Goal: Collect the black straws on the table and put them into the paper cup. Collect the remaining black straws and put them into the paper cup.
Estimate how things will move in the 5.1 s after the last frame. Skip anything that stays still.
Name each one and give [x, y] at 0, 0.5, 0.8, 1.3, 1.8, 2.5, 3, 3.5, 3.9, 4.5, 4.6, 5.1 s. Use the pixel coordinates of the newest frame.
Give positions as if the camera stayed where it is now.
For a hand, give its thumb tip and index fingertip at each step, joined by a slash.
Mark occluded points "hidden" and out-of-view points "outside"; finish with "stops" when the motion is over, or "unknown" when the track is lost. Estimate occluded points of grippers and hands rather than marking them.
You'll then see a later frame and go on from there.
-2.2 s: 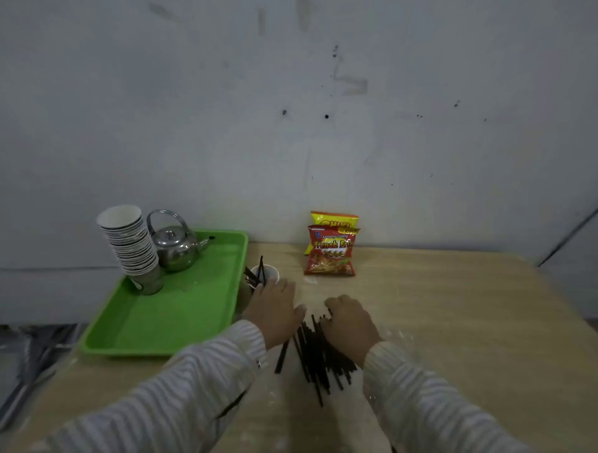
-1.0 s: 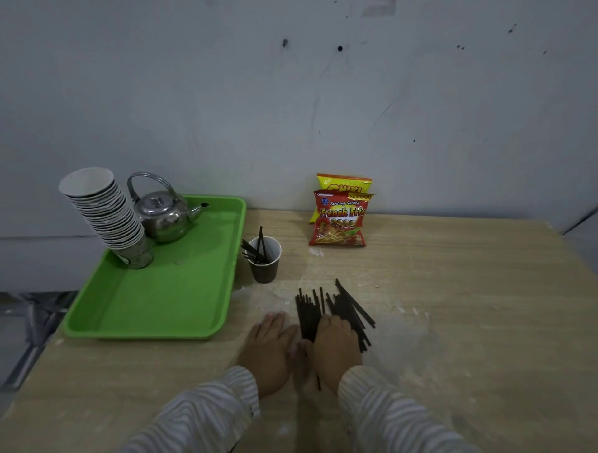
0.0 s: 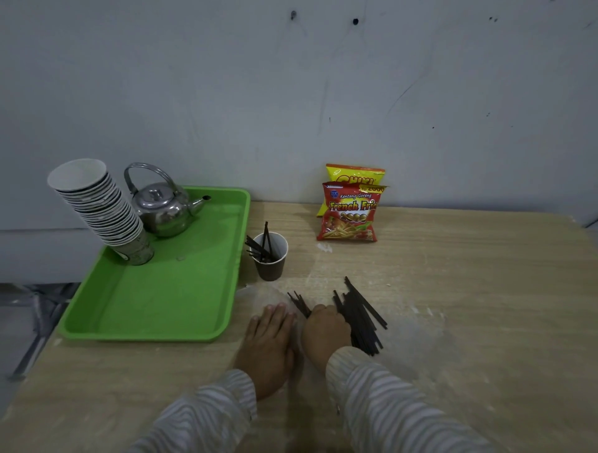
bunch of black straws: [311, 319] [310, 319] [321, 309] [335, 297] [328, 291] [304, 221] [278, 240] [275, 245] stops
left hand: [289, 345]/[291, 307] [290, 344]/[290, 306] [292, 339]/[291, 306] [298, 301]/[320, 310] [293, 295]/[305, 293] [270, 260]/[241, 237] [257, 238]/[256, 225] [254, 239]/[256, 224] [254, 243]/[243, 227] [287, 297]/[272, 275] [300, 306]/[286, 284] [318, 333]/[303, 305]
right hand: [317, 313]/[319, 313] [312, 313]/[313, 317] [313, 303]/[314, 306] [329, 279]/[330, 278] [310, 280]/[293, 298] [276, 217]/[283, 229] [259, 234]/[273, 238] [262, 233]/[270, 239] [272, 230]/[278, 225] [311, 285]/[317, 271] [324, 298]/[327, 283] [348, 326]/[374, 298]

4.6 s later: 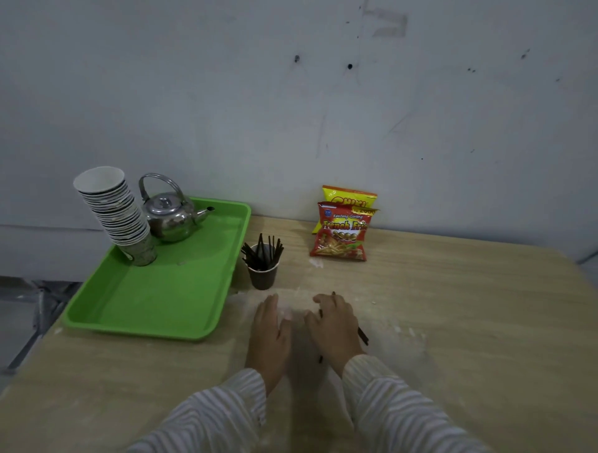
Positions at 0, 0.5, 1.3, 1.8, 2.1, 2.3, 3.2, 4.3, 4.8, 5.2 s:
bunch of black straws: [355, 330] [342, 330] [335, 330] [334, 329] [333, 329] [331, 329] [343, 318] [304, 263] [289, 241] [269, 249]
left hand: [285, 314]/[274, 293] [302, 343]/[290, 315] [303, 344]/[290, 321] [301, 347]/[289, 329] [302, 345]/[290, 320] [301, 347]/[289, 328] [301, 336]/[292, 313] [248, 279]/[250, 270] [253, 260]/[240, 243] [253, 257]/[254, 240]
right hand: [309, 309]/[314, 296] [330, 338]/[359, 314] [341, 330]/[338, 327] [336, 322]/[336, 323] [335, 323]/[335, 323] [332, 325]/[332, 327] [338, 317]/[332, 304] [293, 254]/[292, 266] [275, 239]/[273, 242] [257, 252]/[267, 249]

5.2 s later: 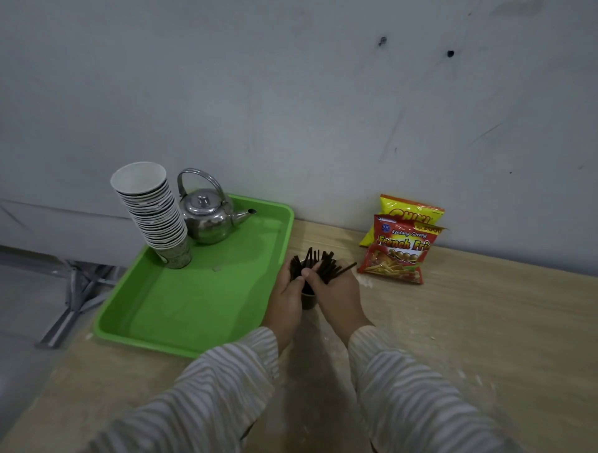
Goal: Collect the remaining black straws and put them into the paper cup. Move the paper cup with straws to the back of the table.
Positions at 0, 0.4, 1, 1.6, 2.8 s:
dark paper cup: [307, 289] [307, 289] [308, 289] [308, 288] [316, 237]
left hand: [301, 276]/[302, 255] [299, 278]/[302, 257] [301, 277]/[305, 254] [303, 283]/[306, 257] [310, 230]/[320, 216]
right hand: [306, 270]/[315, 266] [302, 271]/[310, 270] [312, 274]/[320, 258] [325, 290]/[318, 271] [324, 233]/[319, 220]

